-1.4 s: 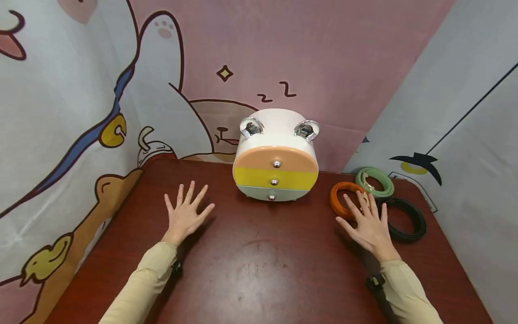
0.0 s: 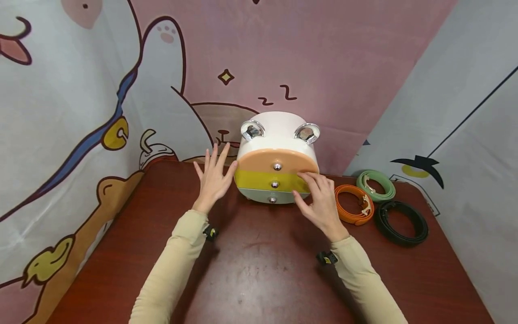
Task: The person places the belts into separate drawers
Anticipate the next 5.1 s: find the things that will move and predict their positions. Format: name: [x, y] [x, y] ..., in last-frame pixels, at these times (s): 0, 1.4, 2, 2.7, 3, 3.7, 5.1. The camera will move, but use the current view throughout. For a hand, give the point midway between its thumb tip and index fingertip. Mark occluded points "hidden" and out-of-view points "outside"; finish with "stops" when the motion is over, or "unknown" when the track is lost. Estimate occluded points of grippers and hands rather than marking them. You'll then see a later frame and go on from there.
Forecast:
peach drawer with silver knob: [277, 162] [276, 163] [277, 164] [277, 169] [276, 172] [278, 179] [278, 189]
left hand: [238, 152] [261, 129] stops
right hand: [302, 183] [283, 166] [283, 169] [282, 180] [281, 185] [284, 197] [286, 218]

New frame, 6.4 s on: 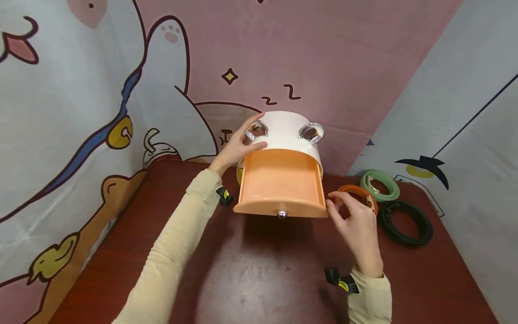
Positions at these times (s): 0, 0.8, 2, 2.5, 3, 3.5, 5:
coiled orange belt: [357, 202] [357, 202] [357, 202] [357, 202] [349, 202] [345, 205] [338, 201]
right hand: [335, 200] [343, 206] [368, 196] [371, 194] [371, 195] [368, 196] [361, 192]

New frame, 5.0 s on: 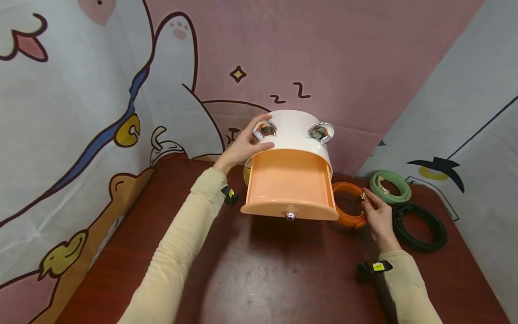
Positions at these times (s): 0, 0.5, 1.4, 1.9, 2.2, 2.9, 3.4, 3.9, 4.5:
coiled orange belt: [350, 204] [355, 198] [361, 186] [360, 183] [357, 182] [339, 178] [327, 173] [314, 179] [300, 179]
right hand: [371, 194] [380, 188] [390, 175] [387, 169] [383, 165] [363, 159] [349, 153] [330, 162] [317, 164]

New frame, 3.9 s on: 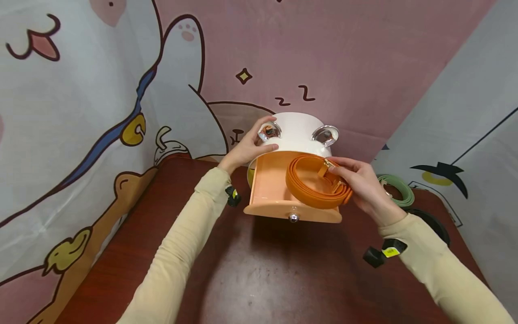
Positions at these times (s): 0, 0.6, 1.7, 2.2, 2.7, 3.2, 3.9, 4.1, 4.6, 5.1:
peach drawer with silver knob: [292, 194] [292, 194] [292, 194] [292, 194] [292, 194] [292, 194] [293, 193] [291, 192] [291, 187] [292, 182]
coiled orange belt: [318, 181] [304, 181] [295, 183] stops
right hand: [334, 164] [321, 166] [313, 166] [320, 174] [316, 199] [308, 217] [299, 219] [296, 215] [296, 204] [300, 195]

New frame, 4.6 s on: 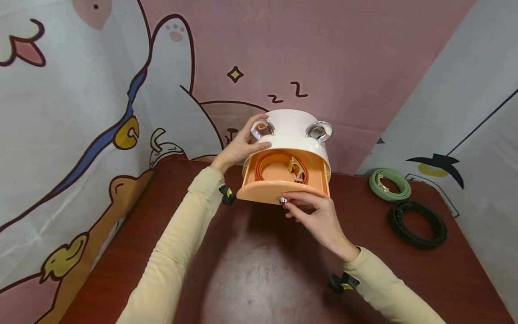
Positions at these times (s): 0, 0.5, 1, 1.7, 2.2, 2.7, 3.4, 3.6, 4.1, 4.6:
peach drawer with silver knob: [285, 184] [286, 179] [286, 174] [286, 170] [287, 164] stops
right hand: [290, 202] [294, 193] [293, 186] [293, 179] [293, 170] [293, 167] [292, 166] [292, 166] [293, 166] [299, 174]

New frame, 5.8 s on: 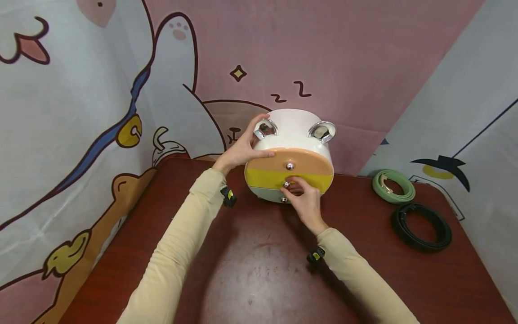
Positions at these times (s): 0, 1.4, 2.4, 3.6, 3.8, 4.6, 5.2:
yellow drawer with silver knob: [287, 182] [289, 189] [289, 193] [288, 201] [288, 202] stops
right hand: [289, 185] [292, 198] [291, 204] [289, 223] [288, 226] [291, 232] [299, 231]

